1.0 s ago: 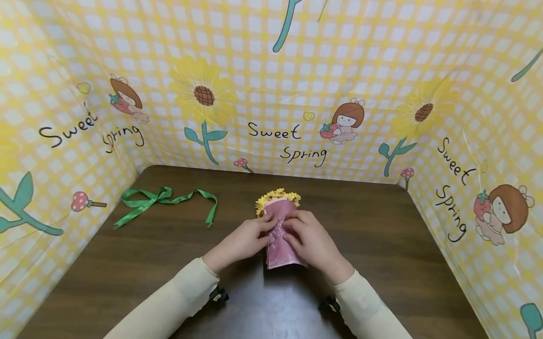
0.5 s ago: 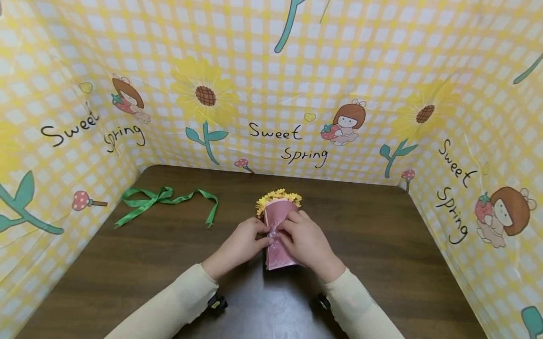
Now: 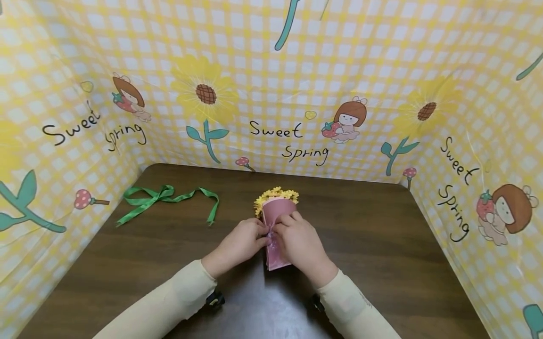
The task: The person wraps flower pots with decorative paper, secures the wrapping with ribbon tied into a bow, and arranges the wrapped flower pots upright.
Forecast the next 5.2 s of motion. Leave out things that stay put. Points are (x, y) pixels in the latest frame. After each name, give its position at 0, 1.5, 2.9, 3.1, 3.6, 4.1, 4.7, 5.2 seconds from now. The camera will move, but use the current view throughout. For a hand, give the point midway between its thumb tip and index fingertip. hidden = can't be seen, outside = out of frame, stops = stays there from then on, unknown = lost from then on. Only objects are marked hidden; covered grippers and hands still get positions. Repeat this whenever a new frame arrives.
yellow flower pot wrapped in pink paper: (276, 228) (280, 225) (286, 227) (285, 226) (286, 226) (285, 227) (286, 227) (290, 229)
green satin ribbon: (166, 196) (197, 191) (226, 191) (225, 191) (250, 197) (256, 199) (232, 199) (232, 199)
left hand: (263, 234) (284, 157) (275, 228) (275, 229) (276, 228) (276, 227) (273, 227) (268, 227)
right hand: (267, 230) (269, 229) (303, 196) (305, 197) (354, 191) (367, 215) (287, 239) (292, 239)

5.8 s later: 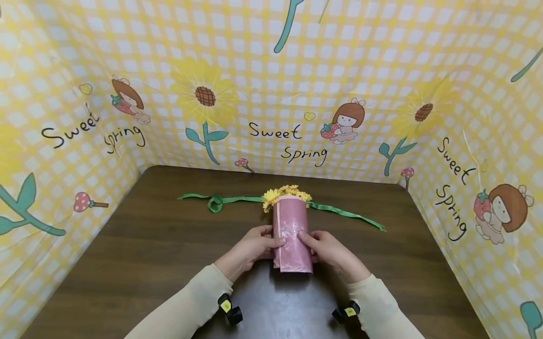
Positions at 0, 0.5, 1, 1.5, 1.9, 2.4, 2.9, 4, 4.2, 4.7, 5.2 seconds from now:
yellow flower pot wrapped in pink paper: (291, 230) (278, 193) (277, 192) (276, 193) (276, 193) (277, 197) (282, 205) (281, 213) (281, 218) (280, 232) (276, 230)
green satin ribbon: (259, 200) (259, 200) (259, 200) (259, 200) (259, 200) (231, 204) (235, 211) (233, 213) (235, 217) (234, 229) (256, 239)
left hand: (272, 231) (260, 199) (261, 197) (257, 191) (255, 194) (257, 203) (263, 205) (263, 211) (263, 215) (264, 236) (251, 228)
right hand: (291, 234) (275, 202) (273, 198) (277, 196) (276, 194) (279, 204) (283, 218) (280, 209) (281, 213) (277, 225) (264, 240)

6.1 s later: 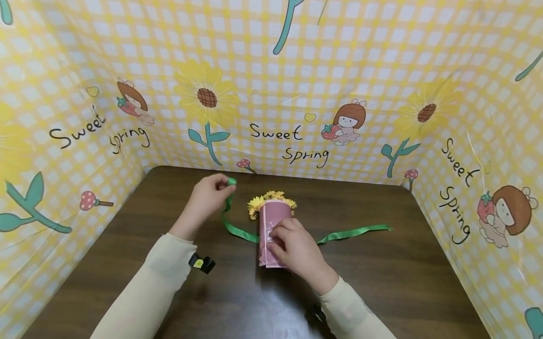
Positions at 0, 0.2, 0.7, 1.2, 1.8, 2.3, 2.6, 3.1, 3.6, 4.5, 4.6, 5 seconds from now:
green satin ribbon: (252, 238) (255, 242) (320, 236) (281, 221) (282, 222) (282, 220) (283, 222) (285, 221) (282, 218) (279, 219) (280, 220) (284, 221)
left hand: (228, 187) (270, 182) (272, 218) (269, 232) (269, 241) (268, 243) (272, 242) (277, 241) (276, 240) (274, 240) (273, 238) (270, 223)
right hand: (261, 240) (261, 239) (262, 235) (268, 234) (302, 235) (344, 212) (358, 218) (353, 229) (299, 173) (267, 203) (276, 208) (280, 222)

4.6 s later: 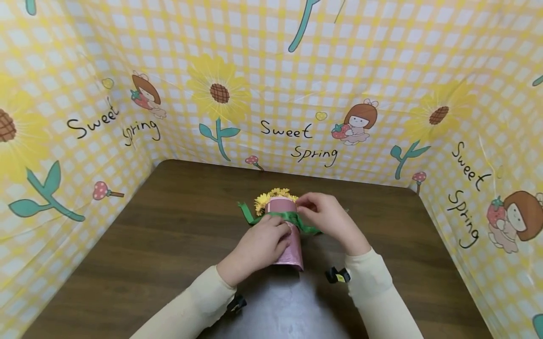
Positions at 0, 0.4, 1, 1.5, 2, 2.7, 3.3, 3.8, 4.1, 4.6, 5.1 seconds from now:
left hand: (281, 234) (279, 220) (277, 222) (277, 217) stops
right hand: (286, 205) (288, 219) (288, 219) (284, 228) (285, 226) (280, 230) (279, 225) (283, 220) stops

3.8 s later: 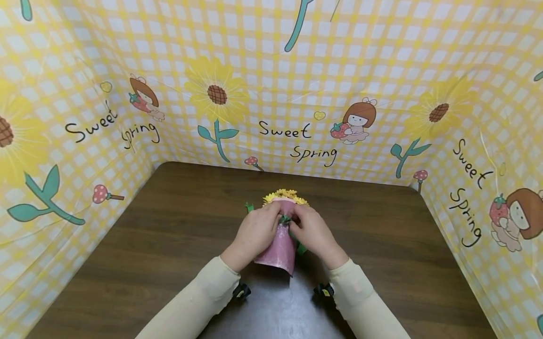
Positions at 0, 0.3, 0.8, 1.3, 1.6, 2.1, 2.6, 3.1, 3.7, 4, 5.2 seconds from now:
right hand: (282, 221) (281, 220) (284, 219) (282, 217) (284, 216) (288, 210) (284, 218) (286, 222) (290, 211) stops

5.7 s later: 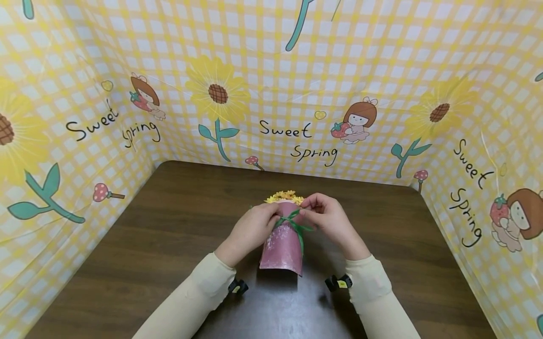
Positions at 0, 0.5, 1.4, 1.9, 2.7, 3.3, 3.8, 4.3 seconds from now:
left hand: (272, 217) (271, 217) (271, 217) (270, 216) (269, 217) (265, 218) stops
right hand: (291, 209) (294, 209) (299, 213) (306, 214) (312, 215) (315, 218) (318, 224) (318, 226)

